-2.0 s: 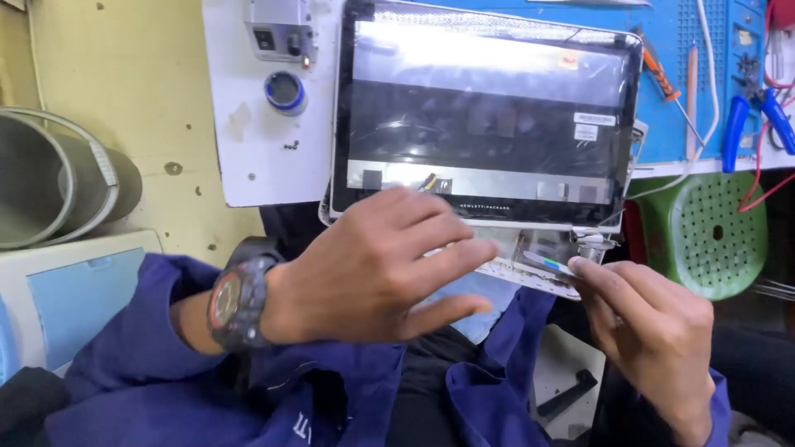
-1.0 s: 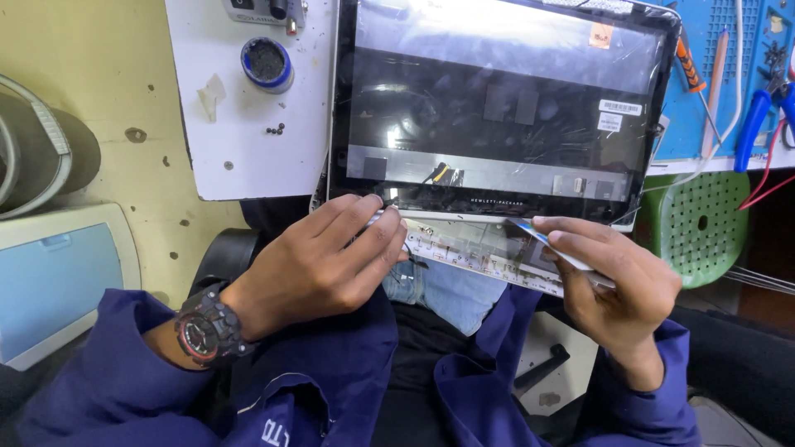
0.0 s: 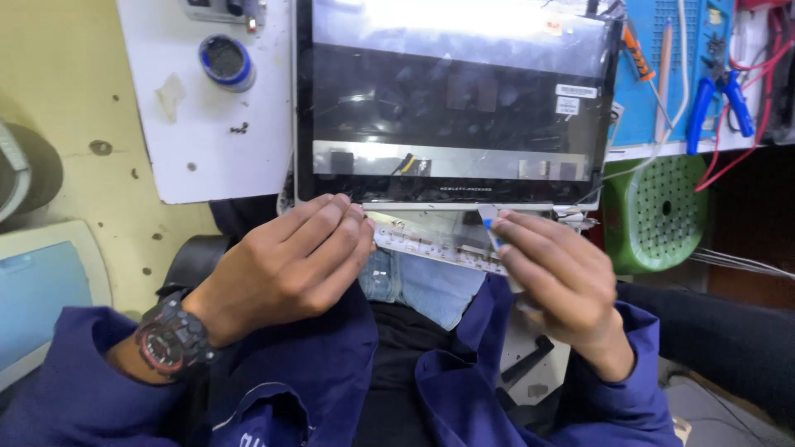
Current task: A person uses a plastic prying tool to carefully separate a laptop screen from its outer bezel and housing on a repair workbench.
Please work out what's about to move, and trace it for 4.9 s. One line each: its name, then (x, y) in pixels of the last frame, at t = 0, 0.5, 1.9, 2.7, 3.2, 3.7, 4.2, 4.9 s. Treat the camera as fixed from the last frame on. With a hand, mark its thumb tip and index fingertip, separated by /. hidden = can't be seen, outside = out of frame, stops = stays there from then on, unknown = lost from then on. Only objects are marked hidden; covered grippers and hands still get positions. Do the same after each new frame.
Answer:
flat prying tool with green and blue label: (501, 247) (620, 219) (613, 219) (530, 241) (550, 244) (572, 240) (567, 245) (551, 234)
left hand: (372, 227)/(366, 227) (372, 226)/(369, 225) (362, 213)/(367, 222) (368, 216)/(368, 223) (370, 221)/(362, 228) (360, 218)/(360, 225) (359, 214)/(359, 224) (351, 211)/(354, 221)
right hand: (509, 293)/(500, 252) (601, 218)/(611, 209) (607, 211)/(600, 210) (528, 232)/(532, 253) (557, 237)/(540, 233) (552, 227)/(562, 237) (542, 230)/(562, 246) (535, 227)/(547, 232)

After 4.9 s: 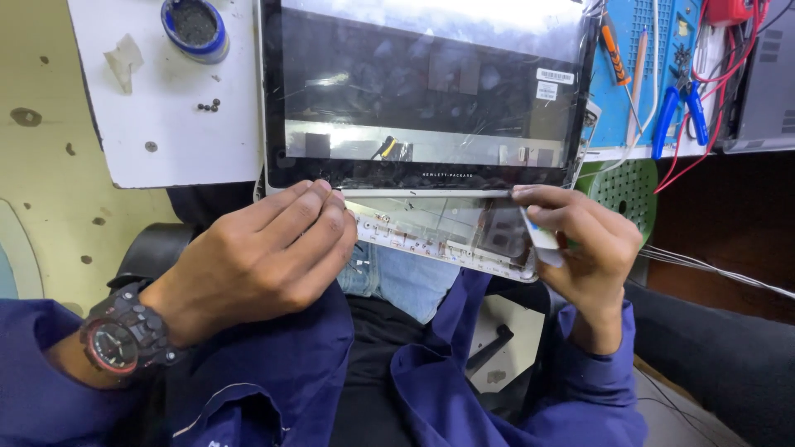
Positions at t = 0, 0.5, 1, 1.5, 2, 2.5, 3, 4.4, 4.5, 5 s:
flat prying tool with green and blue label: (539, 231) (496, 241) (563, 220) (583, 207) (621, 183) (604, 182) (580, 187) (596, 190) (596, 190) (581, 190)
right hand: (525, 224)/(535, 229) (499, 219)/(498, 231) (535, 209)/(548, 212) (551, 209)/(579, 207) (593, 176)/(622, 170) (616, 160)/(585, 174) (585, 166)/(566, 175) (602, 171)/(582, 178) (601, 172)/(582, 177) (589, 172)/(570, 176)

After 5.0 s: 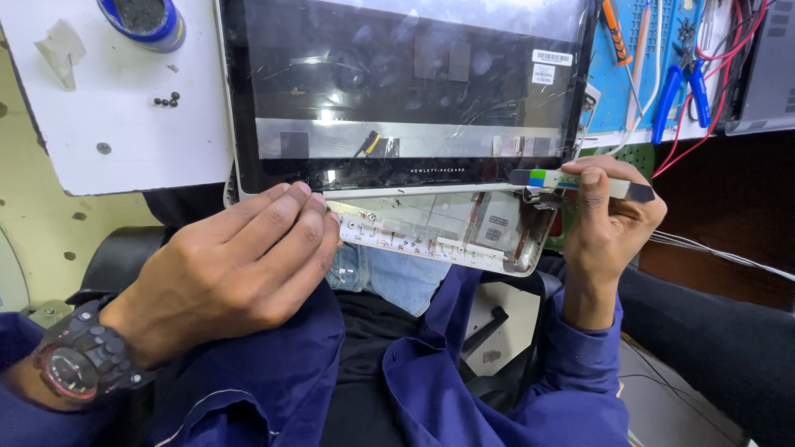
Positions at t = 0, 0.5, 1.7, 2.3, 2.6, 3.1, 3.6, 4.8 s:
flat prying tool with green and blue label: (581, 184) (566, 184) (572, 175) (551, 177) (534, 189) (547, 184) (528, 185) (475, 184)
left hand: (327, 201)/(323, 215) (327, 202)/(323, 215) (328, 200)/(325, 213) (331, 207)/(321, 215) (317, 207)/(320, 212) (323, 207)/(320, 213) (315, 203)/(315, 214) (314, 211)/(315, 211)
right hand: (589, 165)/(569, 168) (573, 164)/(552, 168) (580, 168)/(592, 161) (552, 166)/(564, 162) (538, 179)/(536, 183) (579, 178)/(542, 175) (555, 183)/(517, 175) (508, 188)/(459, 175)

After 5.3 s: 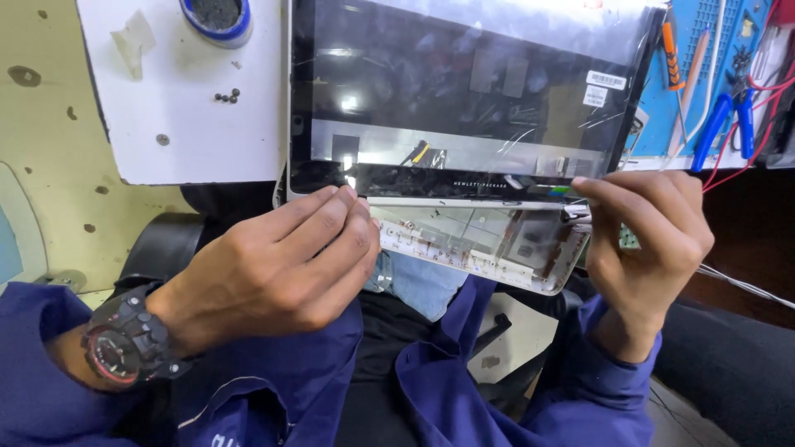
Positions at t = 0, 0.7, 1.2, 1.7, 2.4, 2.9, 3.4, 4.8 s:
flat prying tool with green and blue label: (586, 194) (556, 201) (593, 199) (565, 211) (522, 206) (527, 204) (538, 270) (670, 230)
left hand: (368, 221)/(366, 214) (363, 216)/(362, 217) (367, 210)/(363, 219) (366, 216)/(366, 217) (355, 217)/(361, 213) (364, 220)/(363, 224) (487, 309)/(473, 238) (111, 226)/(135, 203)
right hand: (599, 184)/(577, 184) (572, 200)/(538, 191) (589, 194)/(579, 183) (545, 205)/(544, 190) (502, 200)/(497, 185) (505, 204)/(504, 188) (530, 261)/(523, 254) (680, 244)/(695, 217)

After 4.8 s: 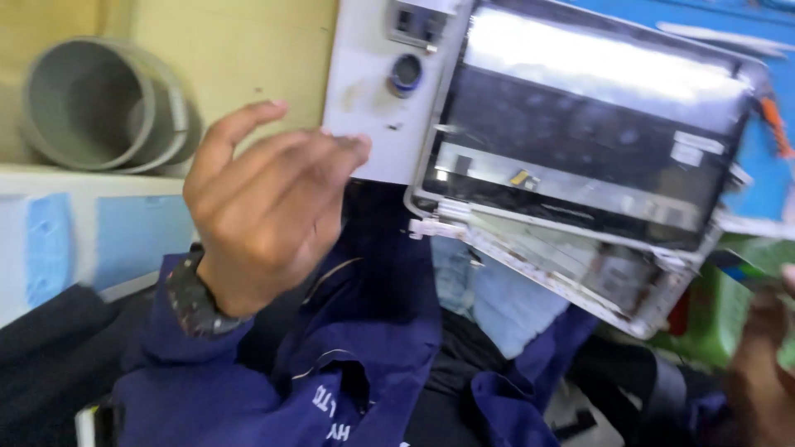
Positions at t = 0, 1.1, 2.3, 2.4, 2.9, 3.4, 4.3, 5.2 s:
flat prying tool with green and blue label: (760, 281) (703, 247) (696, 244) (710, 248) (677, 240) (671, 247) (665, 255) (599, 305)
left hand: (353, 152)/(362, 146) (483, 218)/(471, 230) (477, 207)/(470, 226) (484, 218)/(470, 227) (485, 220)/(470, 226) (485, 221)/(470, 227) (483, 217)/(469, 227) (571, 284)/(564, 277)
right hand: (771, 294)/(791, 272) (685, 231)/(683, 232) (673, 229)/(682, 229) (694, 234)/(694, 233) (663, 229)/(662, 223) (655, 235)/(658, 228) (649, 247)/(654, 236) (602, 309)/(586, 281)

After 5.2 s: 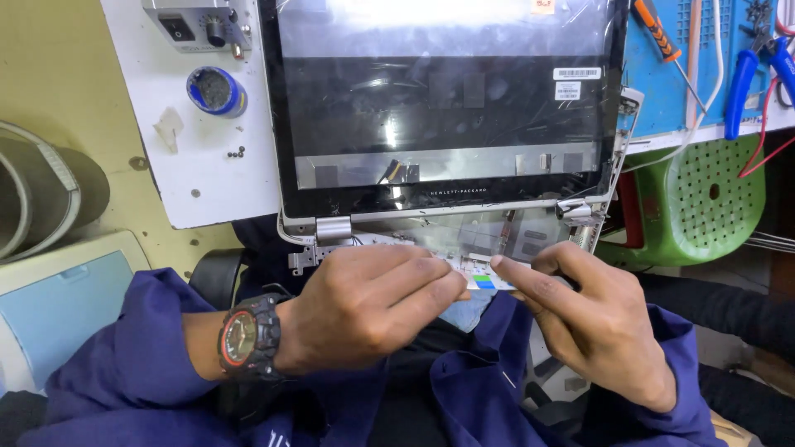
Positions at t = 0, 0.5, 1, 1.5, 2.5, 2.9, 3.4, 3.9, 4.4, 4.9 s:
flat prying tool with green and blue label: (517, 283) (568, 244) (588, 226) (531, 250) (541, 238) (543, 237) (551, 215) (509, 212) (497, 212) (505, 205)
left hand: (462, 292)/(457, 282) (453, 307)/(423, 282) (433, 256)/(439, 254) (438, 267)/(408, 238) (413, 248)/(399, 243) (397, 250)/(403, 236) (366, 263)/(375, 241) (370, 268)/(370, 249) (365, 275)/(359, 254) (366, 277)/(360, 253)
right hand: (522, 286)/(498, 262) (569, 248)/(570, 213) (586, 240)/(601, 204) (533, 262)/(531, 229) (548, 244)/(544, 216) (549, 242)/(545, 214) (556, 219)/(530, 206) (535, 211)/(486, 205) (521, 199)/(470, 210) (535, 204)/(480, 199)

